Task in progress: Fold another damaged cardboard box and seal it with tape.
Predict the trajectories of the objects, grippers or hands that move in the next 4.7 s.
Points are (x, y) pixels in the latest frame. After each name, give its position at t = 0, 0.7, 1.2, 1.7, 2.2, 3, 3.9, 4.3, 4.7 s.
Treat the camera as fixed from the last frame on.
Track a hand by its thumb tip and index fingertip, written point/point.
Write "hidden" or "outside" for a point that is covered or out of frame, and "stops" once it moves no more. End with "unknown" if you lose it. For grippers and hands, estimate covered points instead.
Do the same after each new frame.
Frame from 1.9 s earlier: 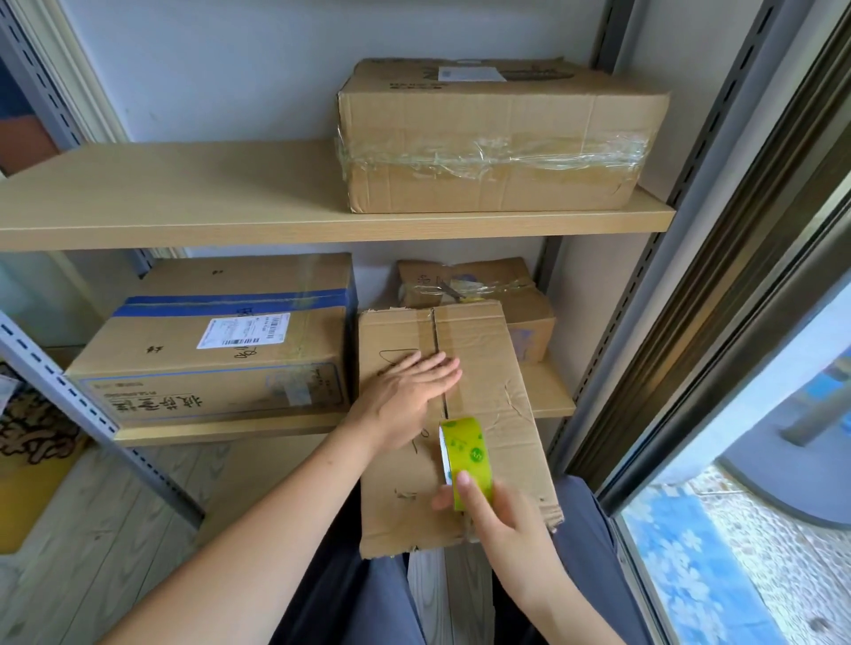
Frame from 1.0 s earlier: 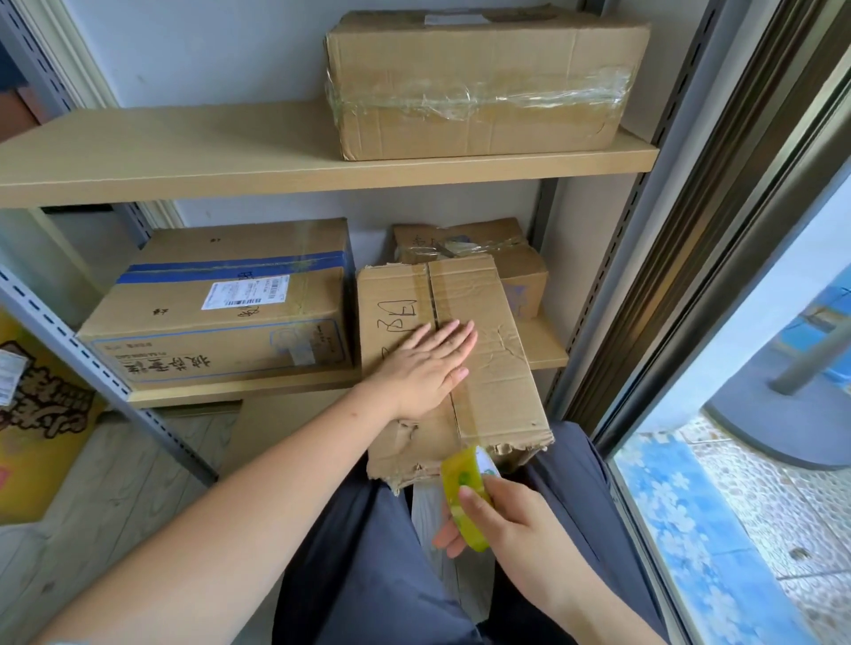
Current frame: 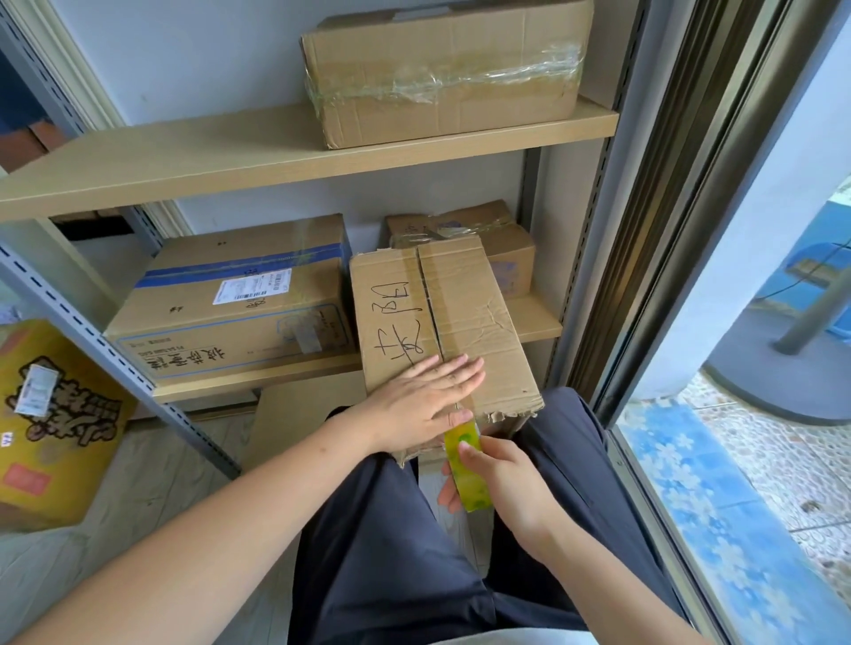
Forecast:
damaged cardboard box with handwriting and red print: (441, 339) (443, 341) (468, 339) (476, 354) (475, 355) (467, 344) (464, 404) (453, 421) (462, 405)
yellow-green packing tape roll: (467, 467) (466, 450) (487, 380) (473, 388) (483, 382) hidden (447, 424) stops
yellow-handled scissors: (439, 227) (439, 227) (439, 227) (439, 227) (439, 227) (450, 236) (472, 273) (532, 259) (523, 303)
left hand: (470, 410)/(484, 366) (456, 386)/(452, 356) (456, 265)/(448, 275) (484, 313)/(481, 284) (481, 291)/(482, 280) (456, 301)/(461, 299) (391, 389)/(392, 407) (304, 323)/(354, 326) (396, 328)/(395, 316)
right hand: (465, 445)/(451, 473) (453, 410)/(457, 451) (497, 380)/(474, 398) (483, 378)/(467, 436) (516, 338)/(505, 388) (469, 237)/(470, 240) (472, 297)/(474, 294) (522, 280)/(509, 289) (521, 321)/(509, 331)

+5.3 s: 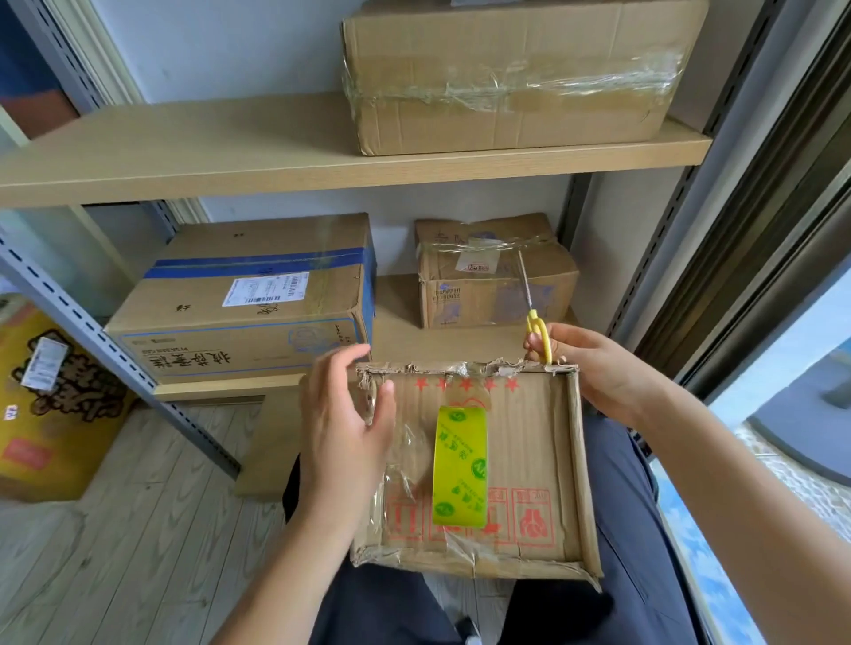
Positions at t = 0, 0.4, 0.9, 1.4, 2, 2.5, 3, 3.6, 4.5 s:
damaged cardboard box with handwriting and red print: (476, 468) (475, 505) (475, 505) (475, 505) (475, 505) (475, 505) (474, 463) (473, 426) (453, 396)
yellow-green packing tape roll: (460, 467) (472, 482) (473, 574) (473, 579) (469, 586) (425, 560) (417, 514) (421, 289) (370, 329)
yellow-handled scissors: (533, 318) (499, 332) (536, 327) (565, 517) (542, 526) (526, 381) (455, 383) (529, 283) (489, 251)
left hand: (386, 379)/(373, 353) (492, 420)/(458, 415) (494, 510)/(487, 509) (492, 511)/(489, 510) (488, 522)/(484, 527) (448, 495)/(446, 500) (433, 445)/(432, 458) (443, 227)/(440, 237) (368, 299)/(373, 288)
right hand: (525, 344)/(521, 349) (506, 352)/(503, 354) (543, 358)/(543, 351) (573, 517)/(612, 556) (544, 538)/(582, 570) (518, 409)/(543, 419) (460, 425)/(481, 368) (529, 286)/(539, 301) (541, 295)/(493, 323)

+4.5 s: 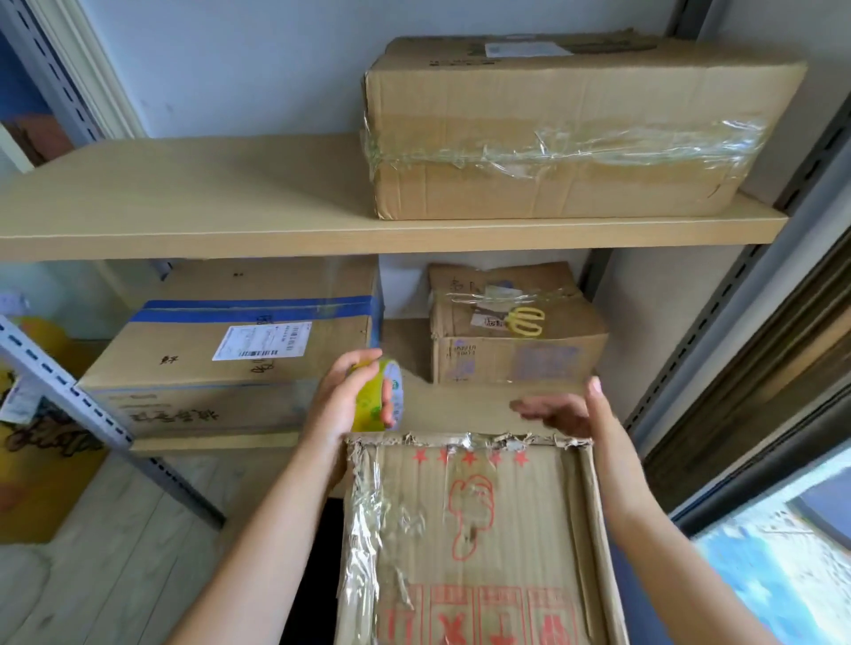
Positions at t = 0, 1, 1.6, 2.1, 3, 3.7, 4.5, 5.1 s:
damaged cardboard box with handwriting and red print: (479, 525) (518, 520) (529, 501) (546, 555) (525, 454) (527, 482) (542, 530) (537, 542)
yellow-green packing tape roll: (376, 395) (361, 325) (348, 313) (430, 499) (360, 335) (347, 413) (358, 409) (363, 585)
left hand: (376, 368)/(382, 356) (361, 312)/(353, 286) (352, 298)/(345, 263) (457, 451)/(464, 407) (399, 304)/(367, 311) (404, 336)/(388, 351) (379, 353)/(388, 354) (396, 584)/(392, 431)
right hand: (581, 383)/(521, 410) (629, 332)/(580, 375) (439, 351)/(476, 367) (428, 391)/(446, 372) (437, 391)/(443, 351) (424, 385)/(449, 382) (493, 412)/(484, 385) (408, 494)/(404, 483)

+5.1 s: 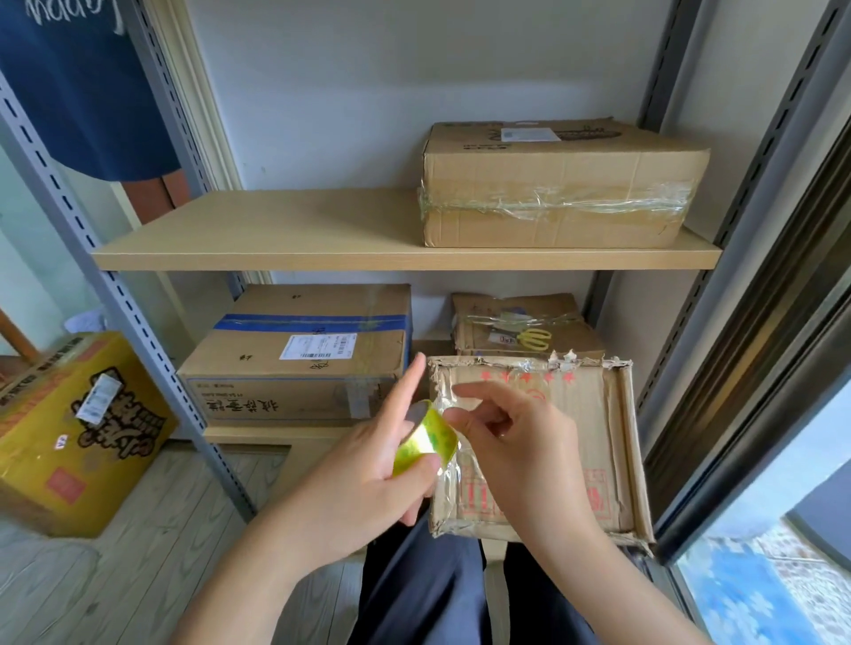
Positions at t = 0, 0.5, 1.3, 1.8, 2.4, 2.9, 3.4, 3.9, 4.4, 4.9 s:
damaged cardboard box with handwriting and red print: (535, 450) (535, 450) (527, 445) (596, 399) (593, 399) (516, 469) (518, 455) (506, 503) stops
yellow-green packing tape roll: (424, 442) (375, 450) (413, 425) (500, 427) (492, 470) (501, 466) (542, 398) (518, 484) (529, 489) (515, 558)
yellow-handled scissors: (524, 336) (524, 336) (524, 336) hidden hidden hidden hidden (520, 341) (567, 338) (642, 500)
left hand: (442, 446)/(443, 353) (404, 449)/(364, 462) (433, 422)/(400, 434) (496, 402)/(496, 427) (538, 422)/(525, 455) (536, 406)/(502, 394) (568, 368)/(557, 367) (530, 431)/(525, 440) (543, 447)/(512, 440) (538, 500)/(531, 506)
right hand: (447, 410)/(446, 399) (505, 416)/(507, 431) (428, 414)/(481, 363) (538, 381)/(554, 384) (535, 385)/(548, 397) (521, 341)/(521, 352) (522, 327)/(528, 341) (526, 337)/(527, 333) (560, 334)/(577, 339) (644, 494)/(645, 532)

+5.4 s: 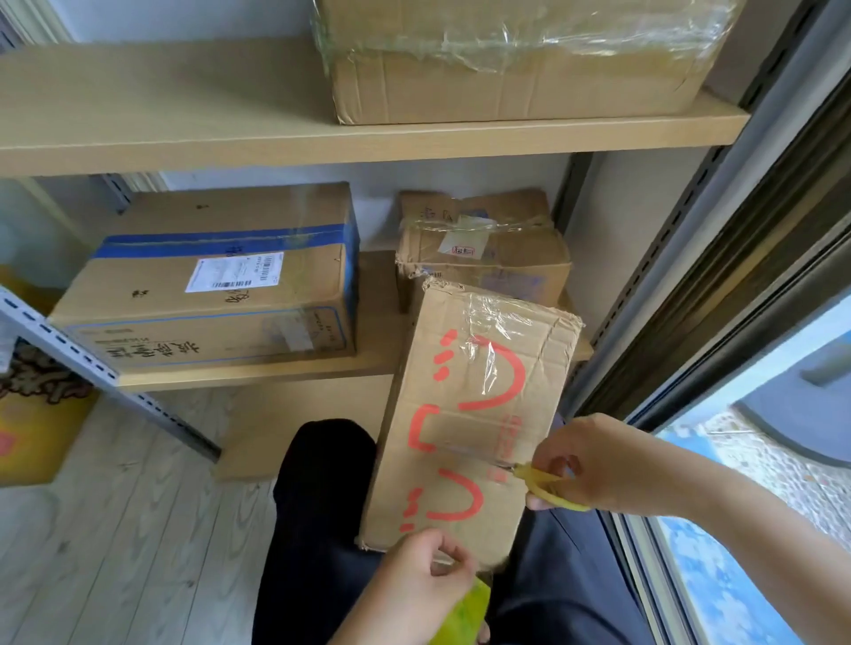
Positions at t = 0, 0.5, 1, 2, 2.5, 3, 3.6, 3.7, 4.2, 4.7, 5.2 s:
damaged cardboard box with handwriting and red print: (468, 423) (476, 416) (435, 381) (435, 381) (435, 381) (479, 428) (498, 436) (496, 446) (459, 472) (459, 417) (468, 400)
yellow-green packing tape roll: (460, 612) (411, 534) (273, 323) (207, 232) (178, 225) (187, 220) stops
yellow-handled scissors: (521, 473) (445, 435) (238, 113) (216, 89) stops
left hand: (481, 568)/(470, 572) (427, 466)/(432, 471) (229, 249)/(241, 250) (149, 148)/(143, 157) (90, 188)/(51, 174) (496, 305)/(485, 315) (475, 317)/(438, 314) (470, 329)/(448, 334) (430, 337)/(424, 355) (396, 382)/(408, 404) (405, 360)/(395, 358)
right hand: (518, 502)/(536, 495) (472, 446)/(463, 421) (252, 117)/(272, 100) (153, 108)/(171, 111) (151, 64)/(156, 75) (516, 328)/(535, 341) (641, 396)/(613, 406) (647, 373)/(610, 369) (542, 365)/(552, 355) (517, 380)/(525, 359) (530, 311)/(519, 331)

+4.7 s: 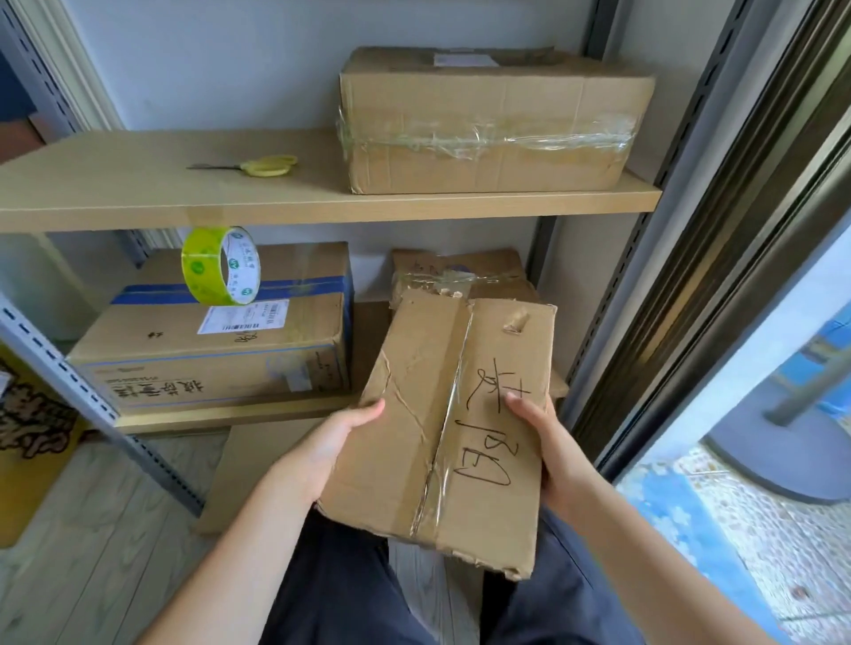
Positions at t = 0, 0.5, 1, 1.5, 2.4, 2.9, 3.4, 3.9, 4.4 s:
damaged cardboard box with handwriting and red print: (449, 428) (457, 407) (434, 368) (436, 371) (394, 304) stops
yellow-green packing tape roll: (221, 265) (221, 265) (221, 265) (221, 265) (203, 273) (297, 294) (390, 305) (369, 333) (379, 293)
left hand: (392, 405)/(403, 427) (401, 382)/(392, 382) (339, 318)/(327, 344) (236, 315)/(241, 325) (191, 205)/(207, 228) (320, 230)/(315, 226) (395, 325)/(373, 329) (373, 368)/(374, 361) (366, 306)/(377, 289)
right hand: (498, 400)/(505, 385) (506, 339)/(498, 359) (553, 292)/(497, 314) (495, 248)/(488, 245) (176, 172)/(204, 243) (335, 193)/(320, 230) (446, 253)/(459, 303) (392, 275)/(416, 285) (448, 254)/(435, 281)

